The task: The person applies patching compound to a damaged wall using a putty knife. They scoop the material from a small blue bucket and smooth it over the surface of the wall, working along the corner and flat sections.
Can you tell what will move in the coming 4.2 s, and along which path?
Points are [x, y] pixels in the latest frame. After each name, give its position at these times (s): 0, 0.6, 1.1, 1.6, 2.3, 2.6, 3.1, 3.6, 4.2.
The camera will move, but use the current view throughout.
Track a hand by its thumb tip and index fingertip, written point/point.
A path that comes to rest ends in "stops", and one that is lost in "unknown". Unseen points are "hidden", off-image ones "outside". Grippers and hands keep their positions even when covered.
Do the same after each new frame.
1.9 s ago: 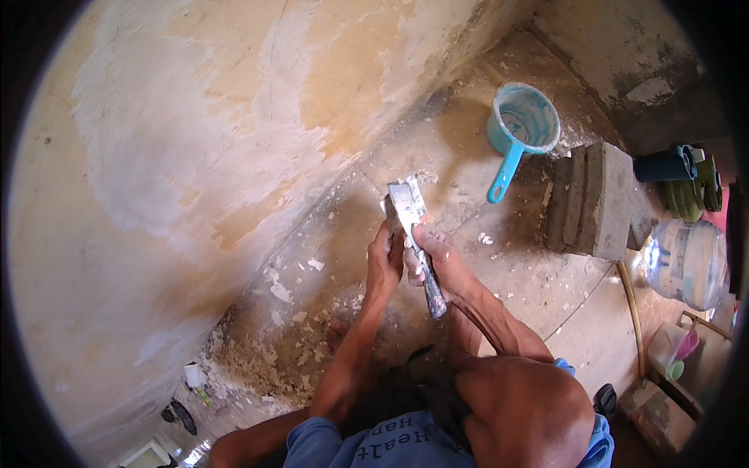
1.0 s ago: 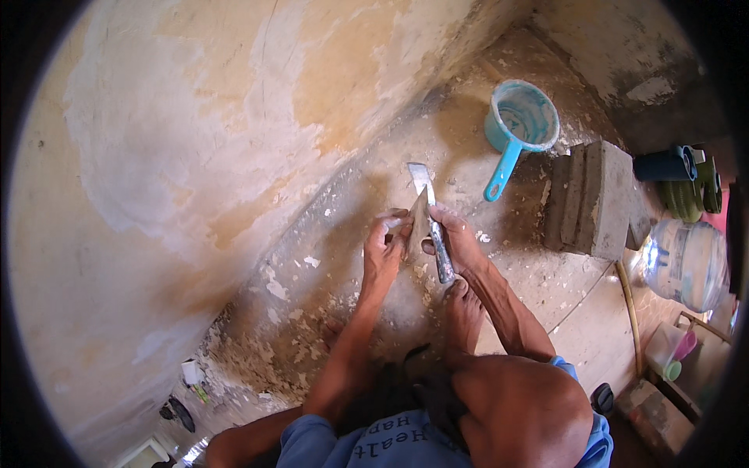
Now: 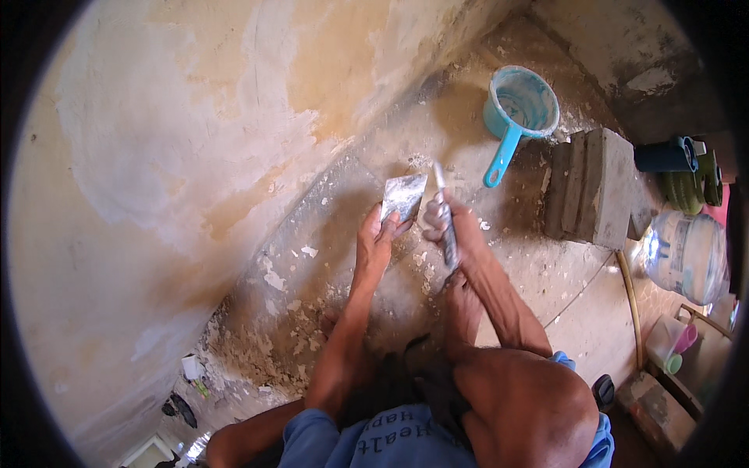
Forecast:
putty knife with dark handle: [445, 213] [420, 207] [425, 238] [480, 190] [452, 223] [474, 214] [465, 218] [498, 211] [509, 179]
flat metal scraper with orange edge: [404, 199] [399, 198] [388, 185] [390, 194] [381, 198] [393, 206] [401, 192] [448, 233] [407, 231]
left hand: [394, 212]/[399, 199] [402, 212]/[400, 198] [393, 206]/[398, 196] [368, 210]/[388, 188] [363, 205]/[365, 192] [378, 208]/[378, 200] [389, 200]/[393, 191] [444, 238]/[435, 234] [393, 215]/[393, 209]
right hand: [446, 191]/[437, 201] [428, 231]/[426, 192] [427, 232]/[422, 250] [483, 199]/[479, 188] [452, 235]/[443, 237] [477, 220]/[469, 222] [467, 224]/[460, 223] [494, 214]/[493, 216] [492, 172]/[503, 177]

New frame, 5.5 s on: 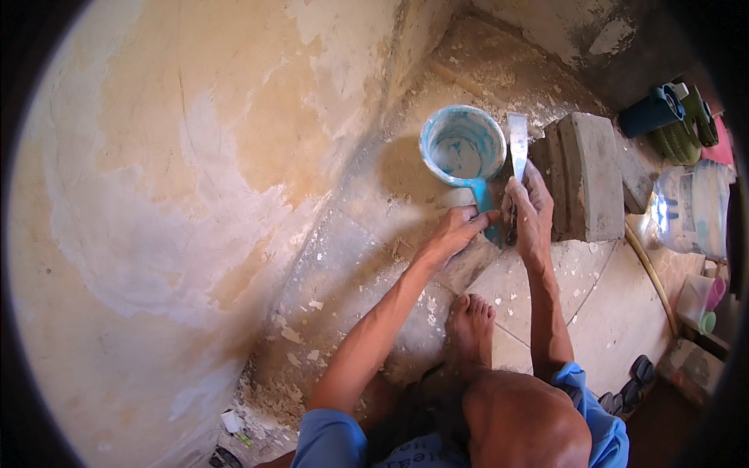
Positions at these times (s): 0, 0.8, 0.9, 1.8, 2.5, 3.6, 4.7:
putty knife with dark handle: [517, 175] [410, 131] [413, 135] [407, 136] [414, 150] [434, 81] [412, 85]
flat metal scraper with orange edge: [458, 206] [291, 400] [288, 408] [295, 407] [296, 406] [300, 410] [302, 410]
small blue bucket with long handle: [462, 146] [300, 277] [292, 283] [294, 287] [297, 285] [302, 289] [302, 293]
left hand: [496, 213]/[488, 230] [314, 356]/[312, 367] [310, 364]/[308, 372] [314, 365]/[314, 371] [316, 362]/[317, 369] [325, 367]/[328, 368] [322, 367]/[324, 370]
right hand: [516, 180]/[514, 161] [403, 125]/[413, 129] [406, 129]/[414, 135] [401, 130]/[404, 140] [411, 140]/[412, 140] [443, 70]/[437, 49] [413, 90]/[409, 64]

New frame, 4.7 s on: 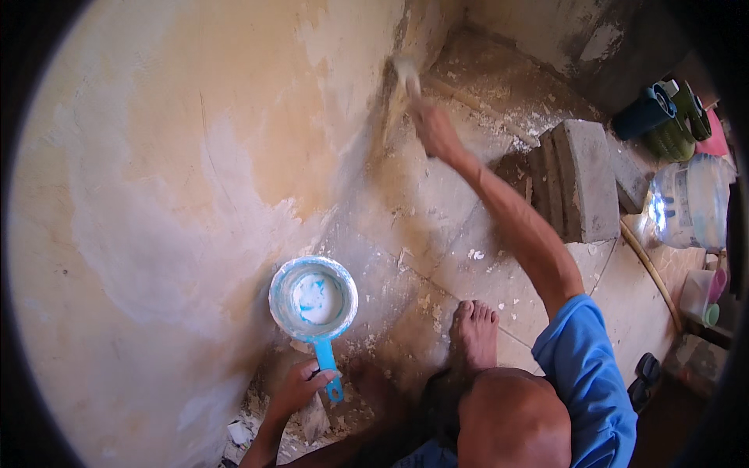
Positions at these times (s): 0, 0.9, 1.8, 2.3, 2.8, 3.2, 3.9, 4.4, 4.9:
putty knife with dark handle: [415, 99] [410, 158] [400, 171] [393, 152] [403, 177] [410, 162] [421, 170] [417, 138] [413, 150]
right hand: [417, 105]/[412, 80] [410, 152]/[409, 140] [396, 155]/[390, 163] [391, 149]/[385, 159] [398, 162]/[389, 156] [409, 160]/[408, 146] [415, 155]/[412, 164] [411, 138]/[405, 146] [410, 143]/[405, 144]

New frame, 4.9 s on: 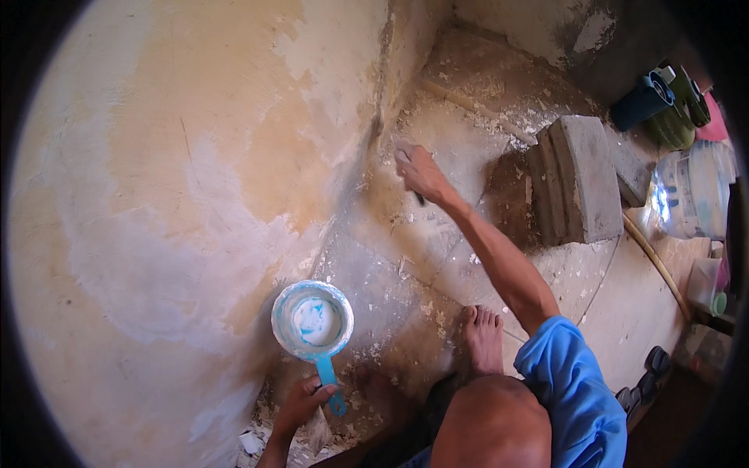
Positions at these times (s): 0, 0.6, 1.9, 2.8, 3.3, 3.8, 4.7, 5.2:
putty knife with dark handle: [403, 158] [429, 210] [524, 252] [483, 239] [476, 247] [470, 265] [490, 274] [490, 264]
flat metal scraper with orange edge: [317, 428] [318, 431] [376, 358] [356, 361] [366, 338] [352, 307] [371, 308] [362, 294]
small blue bucket with long handle: [312, 319] [318, 318] [406, 231] [419, 260] [417, 252] [418, 249] [418, 283] [399, 261]
left hand: [333, 388]/[333, 396] [337, 393]/[337, 395] [404, 307]/[403, 310] [393, 324]/[394, 329] [370, 295]/[359, 280] [350, 262]/[357, 256] [365, 250]/[383, 259] [348, 229]/[357, 232]
right hand: [399, 151]/[395, 152] [439, 227]/[428, 195] [532, 271]/[525, 253] [466, 244]/[473, 244] [464, 252]/[468, 253] [457, 270]/[457, 272] [481, 282]/[476, 281] [495, 276]/[487, 263]

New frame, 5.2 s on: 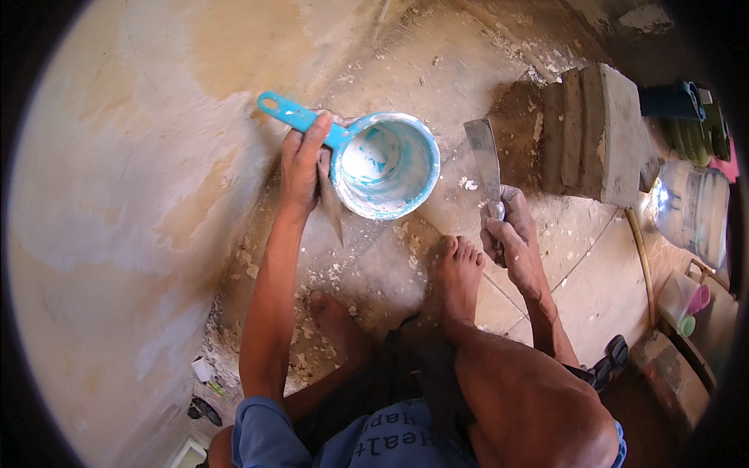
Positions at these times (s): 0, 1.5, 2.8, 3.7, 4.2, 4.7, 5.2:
putty knife with dark handle: [493, 193] [418, 169] [400, 200] [442, 192] [436, 213] [431, 198] [435, 172]
flat metal scraper with orange edge: [331, 201] [383, 215] [369, 234] [392, 243] [400, 258] [384, 230] [386, 211]
small blue bucket with long handle: [384, 166] [416, 170] [416, 184] [422, 187] [420, 192] [420, 175] [423, 164]
left hand: [326, 116]/[337, 123] [380, 139]/[384, 134] [365, 152]/[373, 145] [385, 172]/[391, 160] [397, 196]/[400, 176] [380, 144]/[381, 145] [402, 117]/[397, 129]
right hand: [497, 208]/[487, 192] [445, 198]/[427, 160] [425, 235]/[415, 211] [453, 221]/[452, 186] [440, 230]/[450, 224] [441, 215]/[444, 221] [461, 193]/[452, 173]

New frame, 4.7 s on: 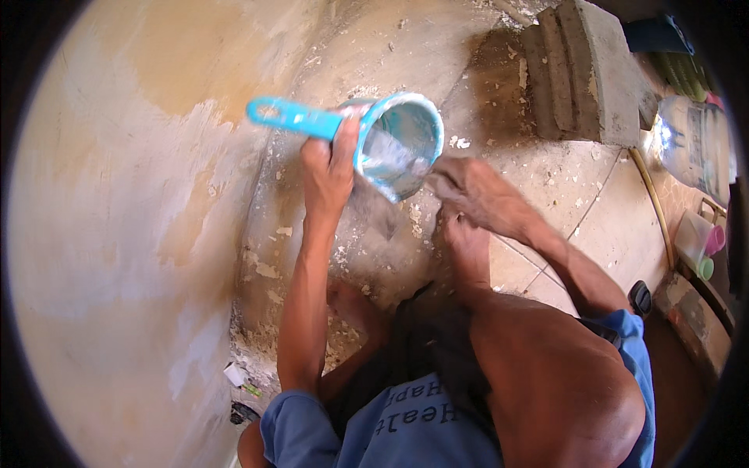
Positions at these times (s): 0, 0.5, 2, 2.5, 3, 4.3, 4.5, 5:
putty knife with dark handle: [415, 165] [417, 137] [413, 175] [434, 113] [435, 82] [436, 111] [486, 65] [463, 68]
flat metal scraper with orange edge: [372, 207] [370, 187] [333, 202] [384, 169] [380, 224] [286, 188] [280, 168] [317, 146]
small blue bucket with long handle: [394, 144] [397, 128] [379, 131] [388, 97] [422, 69] stops
left hand: [348, 121]/[352, 122] [364, 89]/[365, 102] [296, 141]/[314, 130] [319, 126]/[343, 120] [357, 180]/[384, 200] [252, 199]/[241, 143] [251, 185]/[240, 137] [286, 160]/[283, 131]
right hand: [429, 180]/[435, 186] [448, 153]/[435, 135] [433, 186]/[428, 205] [461, 137]/[451, 150] [453, 107]/[448, 114] [476, 105]/[439, 84] [509, 91]/[491, 66] [482, 61]/[481, 44]

